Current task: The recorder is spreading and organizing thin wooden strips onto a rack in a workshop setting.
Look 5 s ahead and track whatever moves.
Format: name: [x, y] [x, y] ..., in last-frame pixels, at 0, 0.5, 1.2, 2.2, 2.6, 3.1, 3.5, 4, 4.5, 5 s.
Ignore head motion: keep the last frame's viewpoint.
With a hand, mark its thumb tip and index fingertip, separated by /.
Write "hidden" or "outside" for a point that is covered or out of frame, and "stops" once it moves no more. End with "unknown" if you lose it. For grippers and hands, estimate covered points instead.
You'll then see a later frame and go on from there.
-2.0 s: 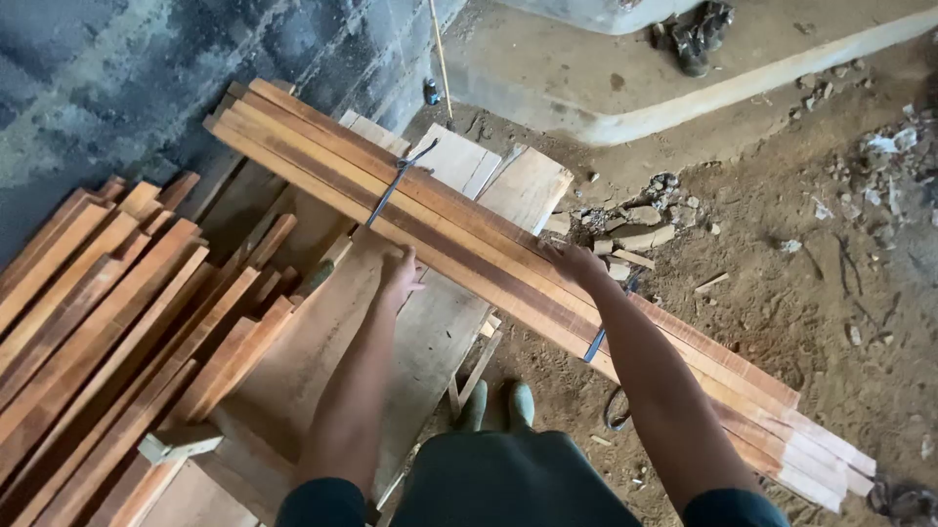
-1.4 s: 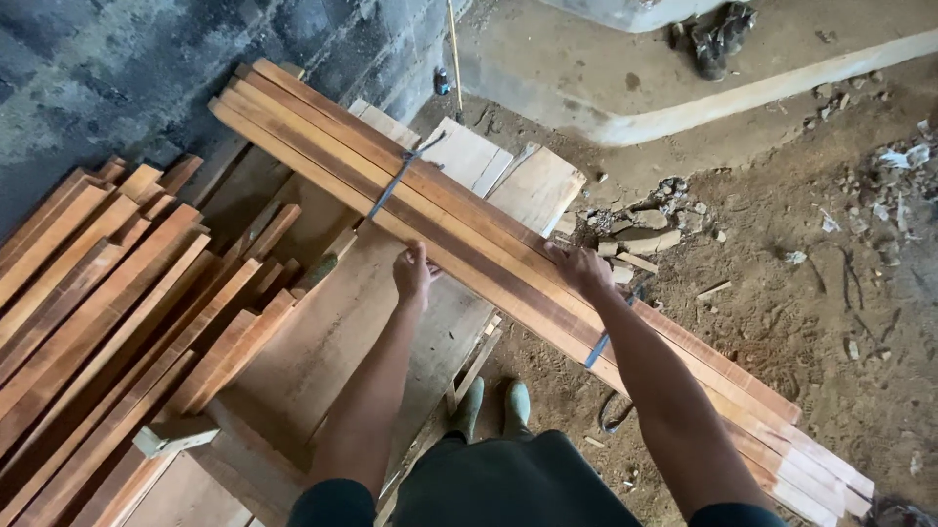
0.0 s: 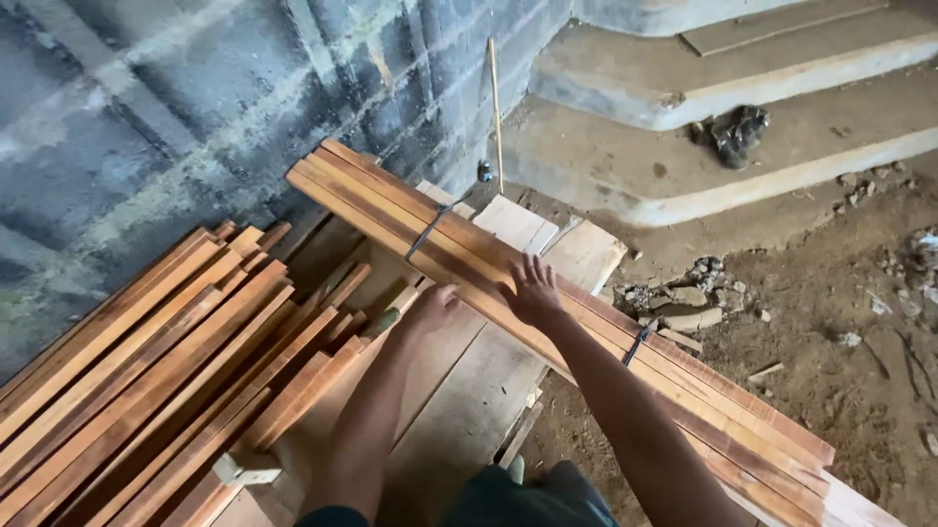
left hand: [460, 304]/[461, 294] [364, 335]/[355, 312] [271, 505]/[245, 481] outside outside outside outside outside outside outside
right hand: [493, 285]/[509, 267] [437, 301]/[448, 266] [339, 409]/[336, 363] outside/[112, 494] [201, 446]/[180, 410] [248, 417]/[247, 371] [254, 428]/[241, 377] [269, 431]/[266, 368] [270, 429]/[267, 368] [265, 435]/[262, 376]

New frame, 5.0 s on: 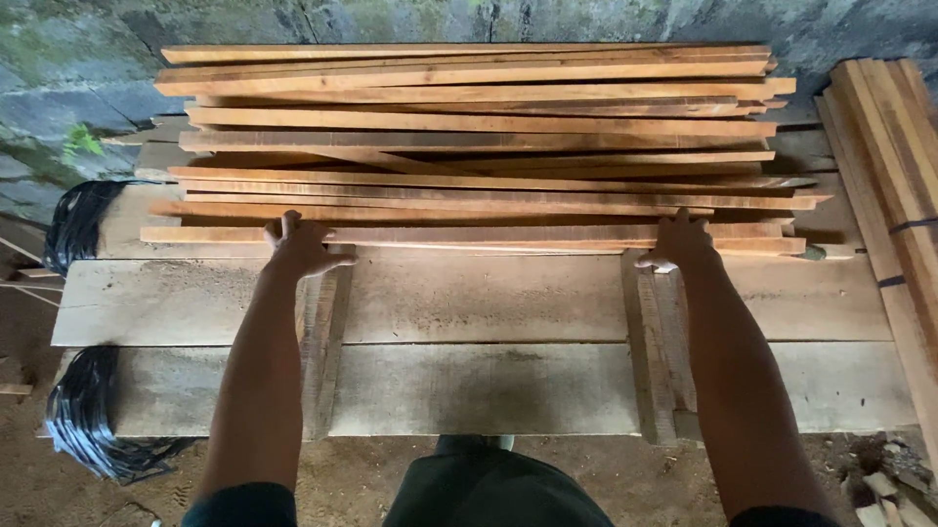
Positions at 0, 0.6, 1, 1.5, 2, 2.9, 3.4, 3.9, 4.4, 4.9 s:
left hand: [357, 256]/[332, 232] [358, 258]/[335, 233] [369, 257]/[345, 231] [367, 261]/[345, 232] [349, 238]/[329, 228] [325, 218]/[328, 221] [387, 219]/[392, 194] [412, 188]/[395, 158] [399, 185]/[392, 168] [390, 190]/[387, 165]
right hand: [632, 264]/[666, 226] [634, 266]/[671, 229] [629, 266]/[674, 223] [636, 256]/[675, 208] [627, 245]/[672, 203] [619, 190]/[645, 169] [558, 193]/[578, 162] [559, 196]/[584, 168] [563, 188]/[583, 175] [575, 194]/[585, 173]

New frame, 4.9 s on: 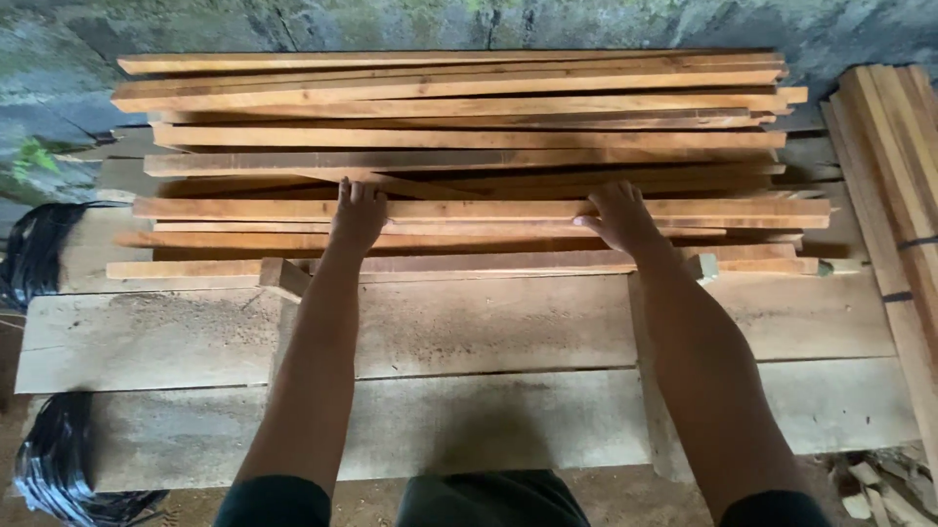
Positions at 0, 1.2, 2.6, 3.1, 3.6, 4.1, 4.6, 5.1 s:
thin orange wooden strip: [487, 209] [484, 244] [490, 306] [495, 302] [480, 302] stops
left hand: [382, 221]/[378, 195] [352, 235]/[355, 230] [397, 314]/[384, 296] [413, 306]/[394, 295] [445, 304]/[432, 287] [458, 304]/[450, 302] [380, 308]/[366, 308] [383, 301]/[366, 292]
right hand: [579, 223]/[588, 200] [607, 246]/[616, 227] [582, 309]/[597, 299] [577, 286]/[598, 294] [534, 293]/[555, 287] [490, 310]/[498, 310] [574, 299]/[595, 297] [571, 304]/[591, 298]

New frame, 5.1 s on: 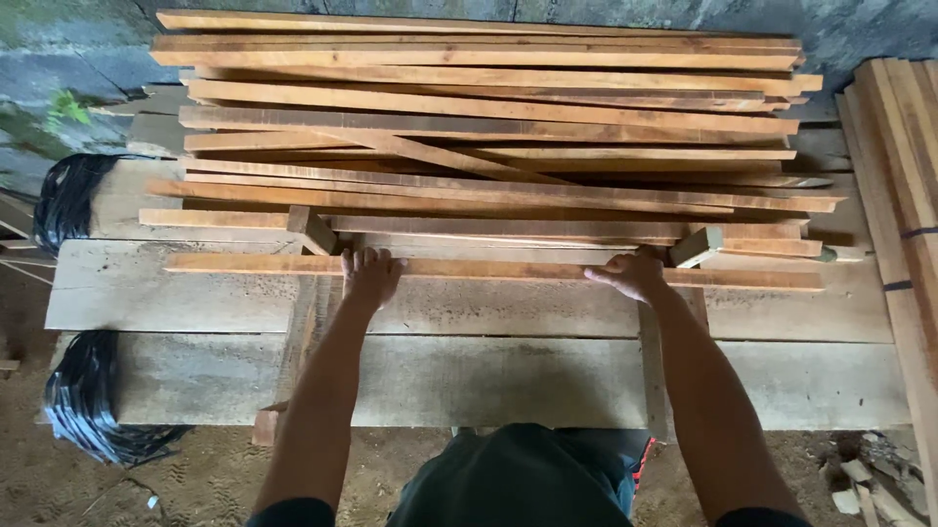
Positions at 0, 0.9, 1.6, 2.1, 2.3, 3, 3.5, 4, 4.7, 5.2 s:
thin orange wooden strip: [492, 271] [488, 240] stops
thin pale wooden strip: [476, 59] [476, 59] [476, 59] [476, 59] [476, 59] outside outside outside [471, 37] [471, 63]
left hand: [402, 263]/[386, 256] [375, 198]/[365, 172] [387, 165]/[370, 150] [392, 84]/[390, 72] [393, 61]/[383, 24] [392, 55]/[395, 7] [386, 66]/[391, 44] [409, 74]/[393, 52] [392, 109]/[390, 67] [381, 116]/[370, 87]
right hand: [585, 276]/[605, 275] [579, 210]/[590, 164] [570, 147]/[587, 155] [592, 85]/[601, 71] [595, 65]/[608, 30] [592, 51]/[608, 4] [604, 53]/[615, 48] [600, 78]/[613, 52] [611, 108]/[615, 75] [621, 105]/[627, 98]

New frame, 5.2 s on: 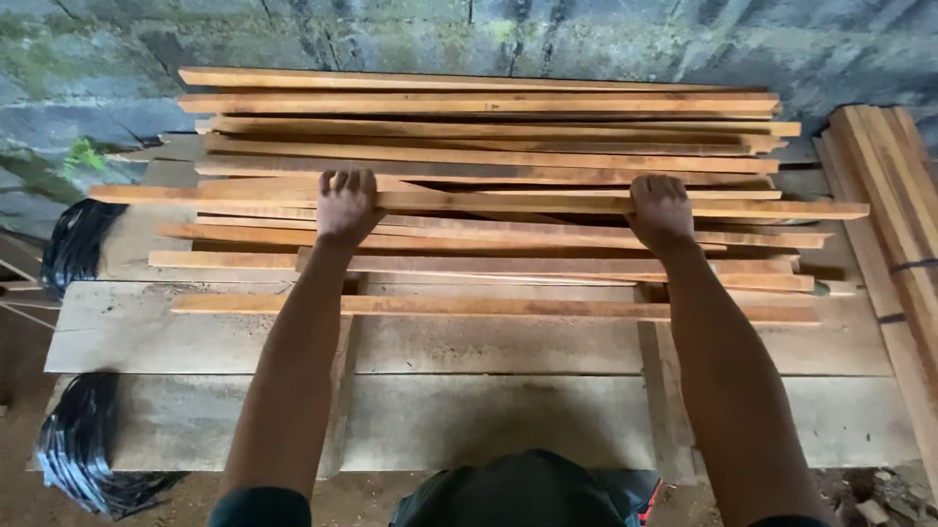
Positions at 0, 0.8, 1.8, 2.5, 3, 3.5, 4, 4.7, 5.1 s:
thin pale wooden strip: [484, 202] [475, 307] [491, 354] [484, 352] [484, 354] [494, 351] [497, 335] [495, 339] [492, 347]
left hand: [379, 207]/[368, 181] [391, 308]/[362, 283] [410, 363]/[390, 340] [440, 356]/[429, 334] [452, 359]/[450, 338] [405, 343]/[404, 336] [408, 331]/[403, 317] [406, 343]/[403, 321] [430, 358]/[414, 334]
right hand: [632, 197]/[639, 192] [615, 313]/[635, 289] [611, 360]/[613, 336] [559, 368]/[578, 346] [544, 364]/[555, 335] [598, 346]/[594, 330] [601, 333]/[598, 312] [594, 351]/[596, 326] [571, 364]/[589, 337]

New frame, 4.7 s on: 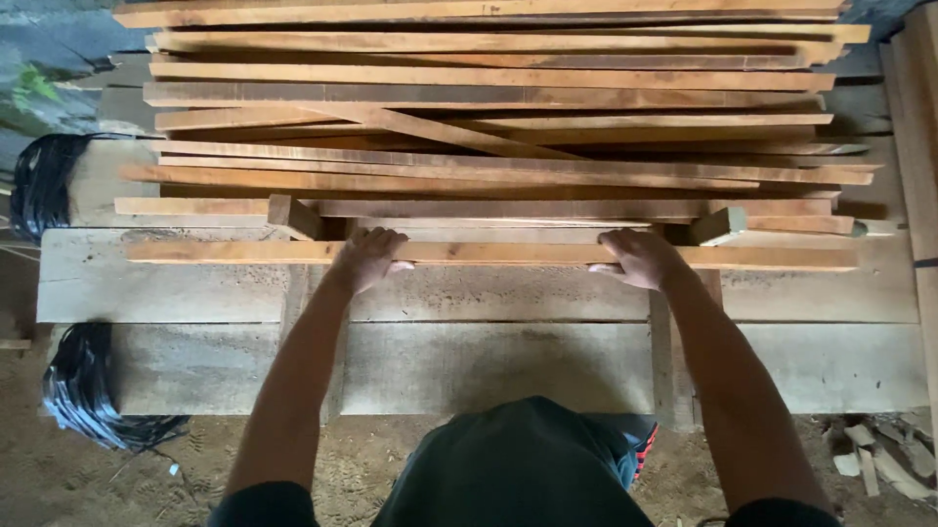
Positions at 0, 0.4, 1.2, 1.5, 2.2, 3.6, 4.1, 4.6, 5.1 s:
left hand: [405, 260]/[402, 238] [431, 276]/[414, 251] [476, 261]/[455, 260] [431, 243]/[403, 252] [406, 239]/[380, 256] [406, 231]/[389, 240] [408, 230]/[391, 236] [409, 230]/[395, 237] [418, 224]/[395, 235]
right hand: [601, 269]/[605, 243] [575, 281]/[596, 254] [529, 278]/[550, 260] [563, 274]/[594, 265] [578, 266]/[607, 260] [584, 263]/[611, 255] stops

